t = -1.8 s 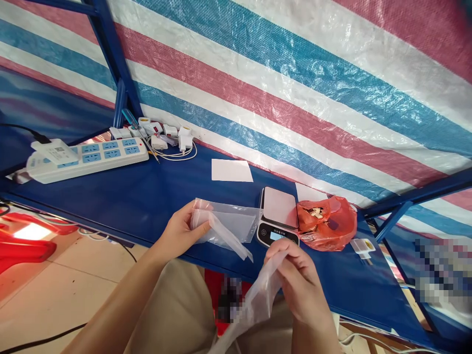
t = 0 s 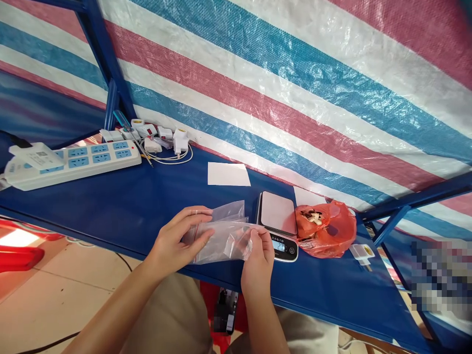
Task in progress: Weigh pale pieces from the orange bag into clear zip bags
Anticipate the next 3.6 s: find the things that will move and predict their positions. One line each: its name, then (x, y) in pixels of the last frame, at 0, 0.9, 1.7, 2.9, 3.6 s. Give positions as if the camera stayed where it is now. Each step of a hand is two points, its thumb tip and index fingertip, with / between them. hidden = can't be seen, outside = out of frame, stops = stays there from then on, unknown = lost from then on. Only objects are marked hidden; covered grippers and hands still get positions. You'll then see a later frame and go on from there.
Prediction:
stack of clear zip bags: (218, 218) (212, 225) (214, 230) (216, 231) (226, 230)
left hand: (210, 231)/(213, 221) (200, 229)/(178, 185) (192, 234)/(189, 197) (196, 224)/(195, 200) (206, 232)/(202, 212)
right hand: (253, 229)/(251, 232) (232, 230)/(229, 227) (234, 235)/(240, 222) (237, 235)/(241, 222) (252, 233)/(253, 222)

